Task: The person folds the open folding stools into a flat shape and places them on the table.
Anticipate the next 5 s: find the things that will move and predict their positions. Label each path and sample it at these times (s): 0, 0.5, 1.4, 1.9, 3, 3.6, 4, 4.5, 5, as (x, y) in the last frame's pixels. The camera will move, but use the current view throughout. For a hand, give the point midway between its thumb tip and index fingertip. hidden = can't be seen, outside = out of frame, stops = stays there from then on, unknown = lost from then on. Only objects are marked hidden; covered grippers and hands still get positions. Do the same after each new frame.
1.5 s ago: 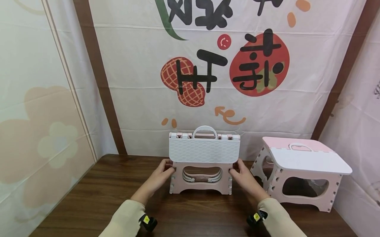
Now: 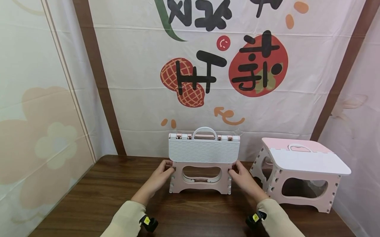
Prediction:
pink and white folding stool: (202, 164) (203, 164) (203, 164) (203, 164) (202, 163) (202, 163) (202, 164) (201, 167) (200, 171)
right hand: (221, 167) (221, 168) (219, 170) (219, 171) (219, 169) (220, 168) (219, 168) (219, 172) (217, 176)

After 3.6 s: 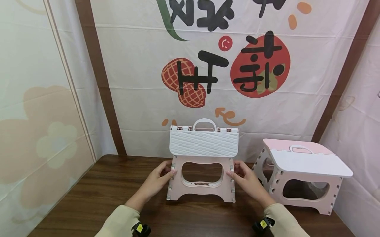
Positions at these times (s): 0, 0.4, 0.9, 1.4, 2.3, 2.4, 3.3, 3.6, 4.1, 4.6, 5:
pink and white folding stool: (202, 164) (203, 165) (202, 168) (201, 172) (200, 176) (199, 176) (191, 176) (184, 179) (172, 180) (159, 179) (152, 179)
left hand: (169, 166) (169, 167) (168, 170) (167, 173) (166, 175) (166, 175) (158, 175) (151, 178) (138, 180) (125, 176) (116, 177)
right hand: (221, 169) (220, 169) (219, 173) (218, 176) (217, 182) (217, 183) (210, 185) (203, 189) (192, 189) (178, 188) (170, 188)

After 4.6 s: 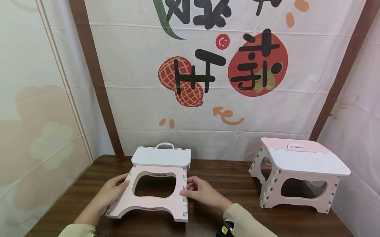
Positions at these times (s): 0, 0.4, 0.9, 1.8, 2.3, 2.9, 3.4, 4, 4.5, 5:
pink and white folding stool: (157, 179) (149, 179) (144, 180) (126, 183) (118, 185) (115, 187) stops
left hand: (122, 176) (113, 177) (108, 177) (89, 176) (81, 178) (78, 181) unknown
right hand: (175, 188) (168, 188) (162, 187) (145, 190) (137, 192) (132, 194) (130, 195) (130, 197) (132, 191) (137, 186)

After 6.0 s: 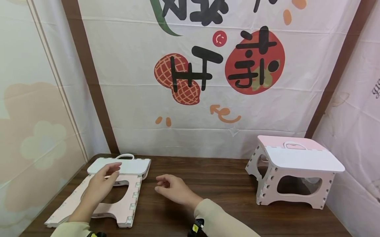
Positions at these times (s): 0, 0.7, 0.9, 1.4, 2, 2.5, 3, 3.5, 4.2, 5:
left hand: (112, 166) (135, 168) (141, 169) (153, 172) (166, 170) (180, 167) (196, 165) (216, 164) (243, 161) (255, 159)
right hand: (147, 183) (170, 180) (175, 179) (184, 178) (195, 175) (208, 168) (225, 161) (252, 153) (283, 150) (322, 155)

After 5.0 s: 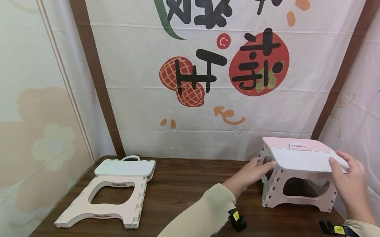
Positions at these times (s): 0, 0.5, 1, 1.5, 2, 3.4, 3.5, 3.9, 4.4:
pink and white folding stool: (302, 170) (302, 171) (301, 170) (301, 171) (301, 171) (292, 170) (290, 170) (284, 168) (276, 167)
left hand: (261, 160) (270, 161) (273, 160) (272, 161) (272, 162) (263, 160) (262, 160) (255, 159) (247, 158)
right hand: (329, 156) (345, 159) unknown

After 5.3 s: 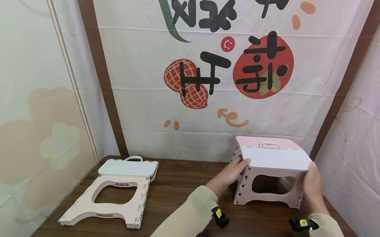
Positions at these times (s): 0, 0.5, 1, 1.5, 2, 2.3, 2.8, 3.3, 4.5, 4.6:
pink and white folding stool: (270, 169) (261, 168) (255, 167) (248, 167) (241, 167) (237, 166) (232, 167) (226, 167) (214, 166) (213, 166)
left hand: (240, 158) (231, 156) (224, 155) (217, 156) (208, 156) (204, 156) (199, 157) (191, 157) (179, 157) (178, 157)
right hand: (304, 161) (294, 160) (286, 159) (277, 157) (268, 156) (264, 155) (258, 156) (252, 156) (238, 156) (237, 156)

